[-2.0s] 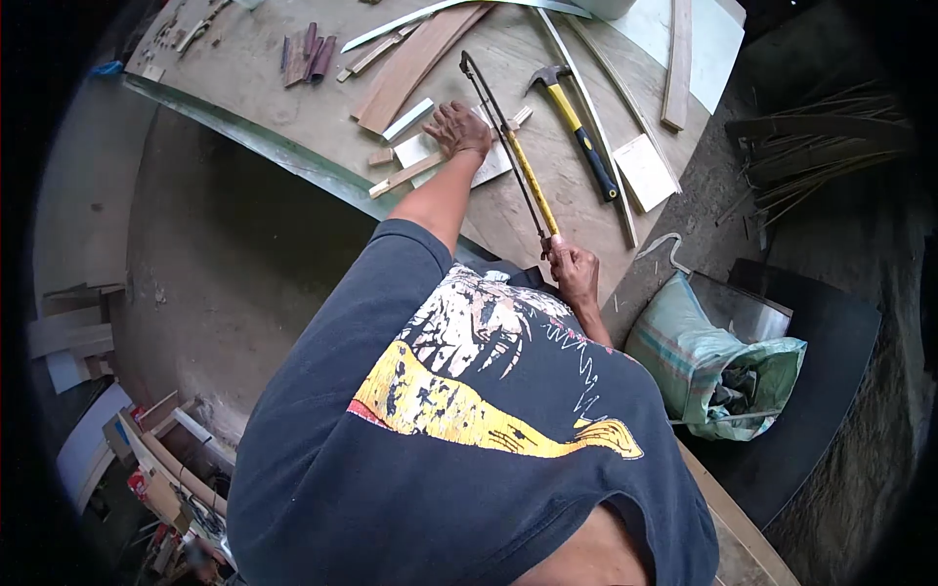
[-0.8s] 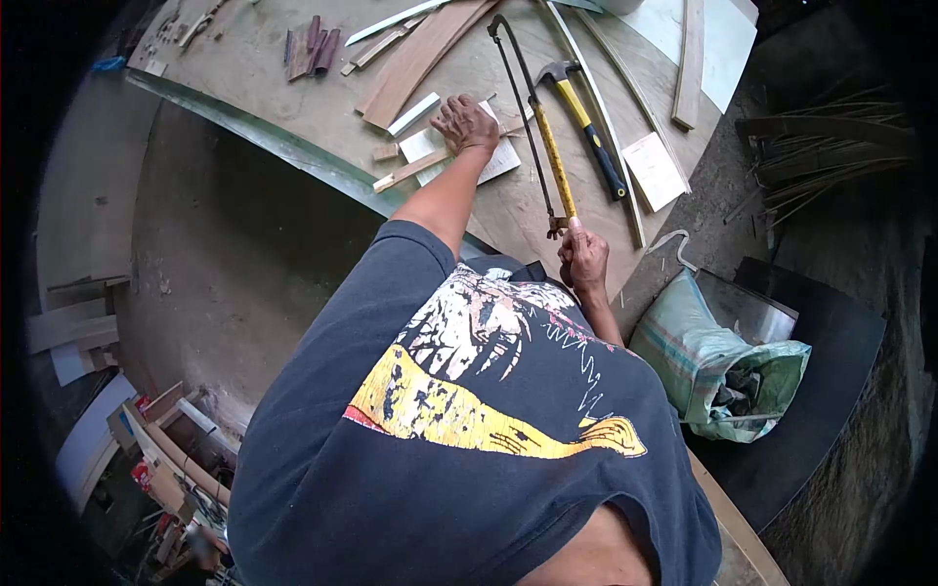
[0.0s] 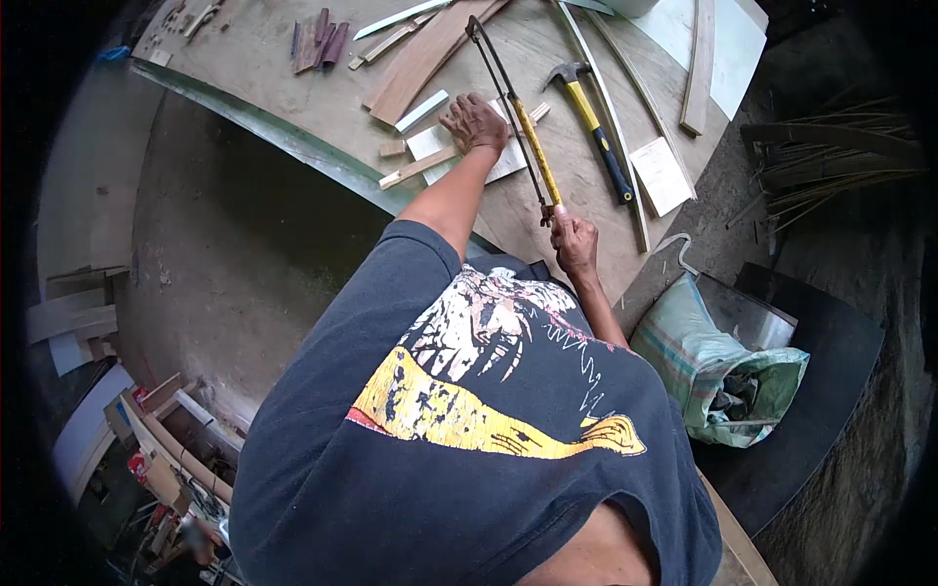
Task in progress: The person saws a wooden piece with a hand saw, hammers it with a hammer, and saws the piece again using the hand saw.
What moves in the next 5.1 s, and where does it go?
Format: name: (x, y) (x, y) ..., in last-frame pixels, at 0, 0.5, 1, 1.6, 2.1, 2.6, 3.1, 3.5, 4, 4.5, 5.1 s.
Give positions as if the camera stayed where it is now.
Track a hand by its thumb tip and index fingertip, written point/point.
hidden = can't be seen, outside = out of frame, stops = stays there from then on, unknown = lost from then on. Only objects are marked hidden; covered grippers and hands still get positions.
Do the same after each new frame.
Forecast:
yellow hacksaw: (529, 132) (528, 134) (527, 134) (533, 136) (532, 133) (530, 131) (519, 116) (529, 122) (534, 125) (512, 98) (503, 82)
right hand: (558, 207)/(550, 230) (558, 211)/(550, 232) (556, 212)/(549, 233) (567, 209)/(558, 237) (568, 207)/(563, 238) (565, 207)/(556, 232) (549, 186)/(547, 215) (562, 199)/(553, 225) (567, 198)/(555, 228) (541, 168)/(537, 194) (532, 151)/(533, 181)

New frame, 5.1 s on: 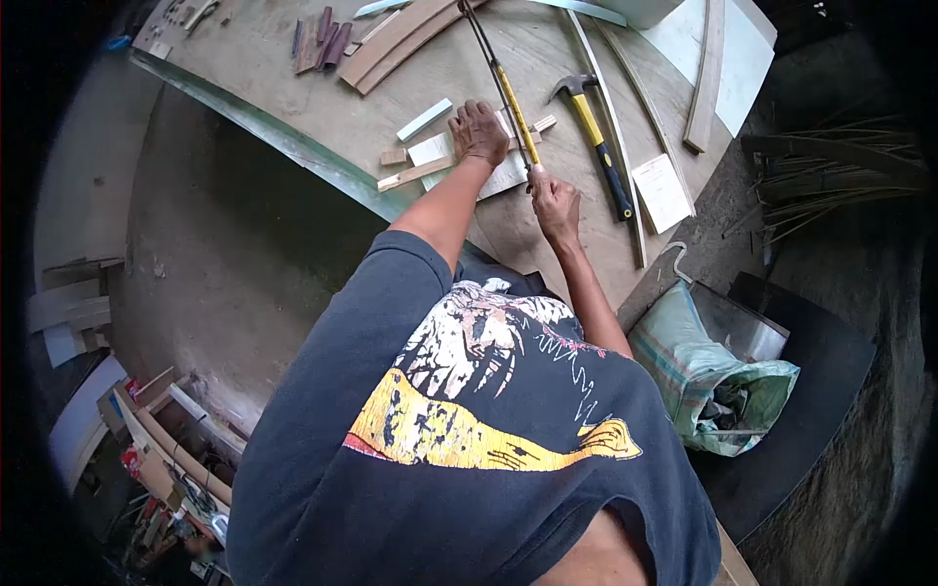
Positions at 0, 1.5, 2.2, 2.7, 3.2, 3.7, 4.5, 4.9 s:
yellow hacksaw: (509, 95) (504, 90) (525, 115) (520, 112) (510, 99) (504, 92) (504, 90) (514, 107)
right hand: (535, 168)/(535, 197) (535, 157)/(542, 187) (549, 188)/(540, 214) (545, 183)/(544, 210) (539, 171)/(540, 201) (534, 161)/(539, 193) (535, 156)/(543, 189) (543, 179)/(544, 209)

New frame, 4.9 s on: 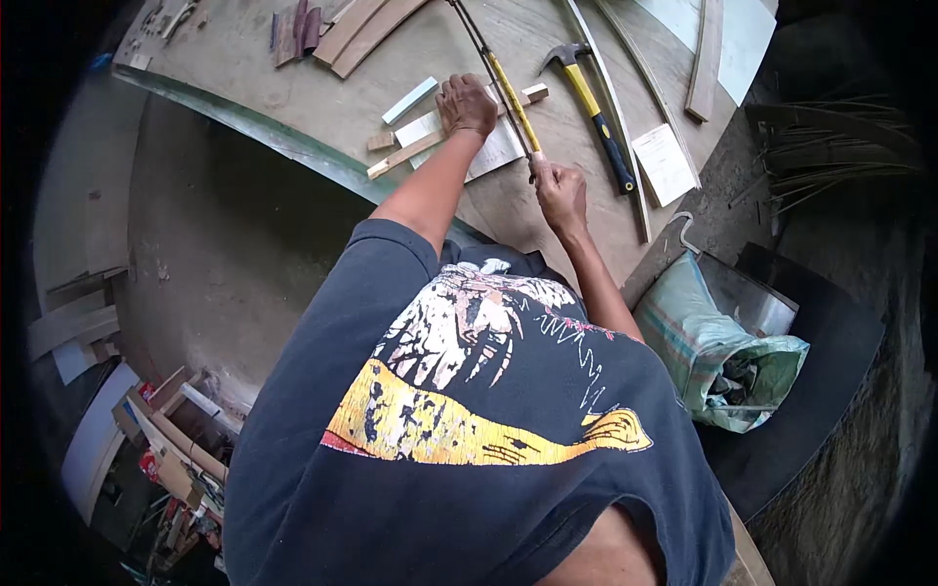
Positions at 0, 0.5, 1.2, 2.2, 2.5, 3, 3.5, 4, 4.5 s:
yellow hacksaw: (501, 81) (509, 89) (488, 64) (503, 85) (478, 48) (476, 50) (479, 52) (496, 80) (509, 86)
right hand: (536, 155)/(540, 186) (538, 157)/(545, 194) (521, 130)/(531, 164) (537, 155)/(542, 187) (510, 107)/(527, 146) (512, 112)/(525, 148) (515, 118)/(530, 154) (532, 152)/(539, 185) (540, 154)/(536, 188)

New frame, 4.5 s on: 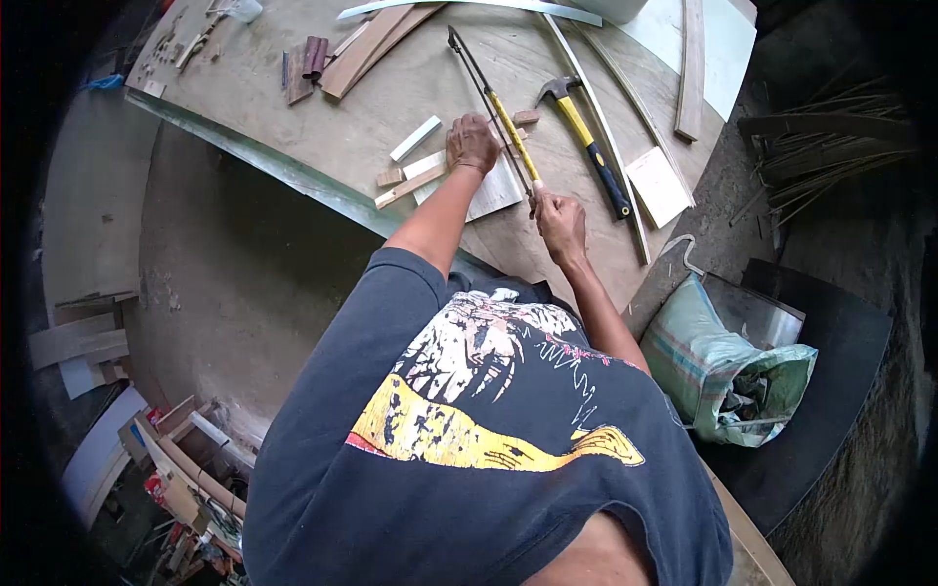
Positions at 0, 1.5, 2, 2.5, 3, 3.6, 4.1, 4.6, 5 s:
yellow hacksaw: (506, 122) (486, 93) (480, 93) (478, 87) (488, 103) (499, 115) (487, 116) (493, 103) (500, 121)
right hand: (538, 185)/(536, 218) (518, 152)/(526, 182) (513, 154)/(525, 185) (508, 144)/(520, 175) (524, 161)/(530, 195) (536, 172)/(541, 207) (522, 176)/(538, 208) (522, 161)/(529, 193) (529, 185)/(535, 219)

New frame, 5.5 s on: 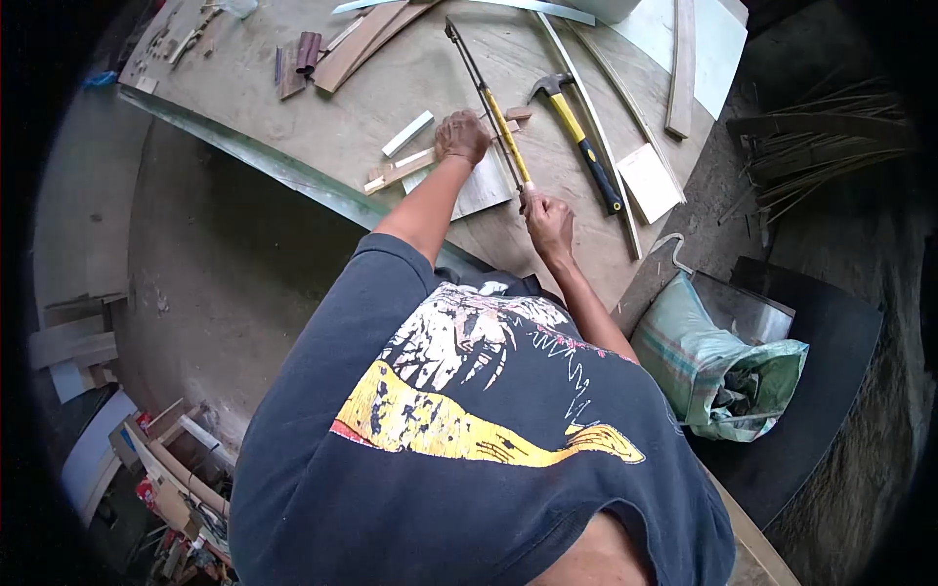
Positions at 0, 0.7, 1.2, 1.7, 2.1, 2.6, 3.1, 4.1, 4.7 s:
yellow hacksaw: (498, 119) (498, 117) (500, 106) (513, 112) (526, 135) (517, 137) (513, 134) (495, 87) (489, 80)
left hand: (479, 124)/(474, 125) (479, 123)/(472, 123) (480, 122)/(475, 125) (494, 141)/(481, 134) (486, 153)/(474, 145) (484, 154)/(473, 145) (495, 154)/(487, 142) (476, 162)/(468, 149) (469, 167)/(465, 155)
right hand: (528, 184)/(530, 216) (521, 179)/(528, 209) (520, 173)/(521, 205) (542, 174)/(531, 204) (554, 180)/(543, 204) (551, 181)/(542, 205) (546, 161)/(545, 202) (526, 139)/(539, 158) (511, 120)/(531, 131)

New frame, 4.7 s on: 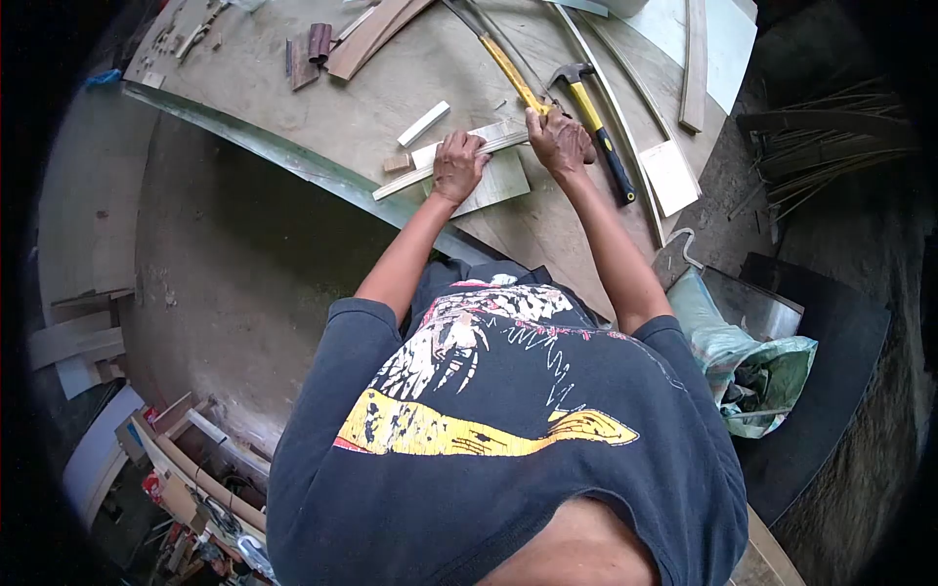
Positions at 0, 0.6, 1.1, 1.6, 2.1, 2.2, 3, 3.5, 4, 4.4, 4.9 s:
yellow hacksaw: (509, 70) (503, 77) (506, 95) stops
claw hammer with yellow and black handle: (592, 119) (592, 119) (601, 117) (612, 127) (630, 145) (647, 139) (539, 180) (547, 170) (585, 172) (580, 167) (588, 179)
left hand: (487, 158)/(483, 145) (482, 162)/(477, 152) (482, 160)/(477, 149) (488, 160)/(481, 150) (482, 162)/(478, 149) (479, 160)/(476, 145) (505, 120)/(489, 106) stops
right hand: (529, 111)/(548, 123) (526, 123)/(549, 126) (606, 145)/(617, 131) (609, 141)/(629, 139) (631, 171)/(644, 169) (642, 164)/(656, 166) (534, 221)/(545, 230) (533, 213)/(547, 217) (554, 206)/(566, 216) (555, 202)/(566, 213) (556, 214)/(566, 226)

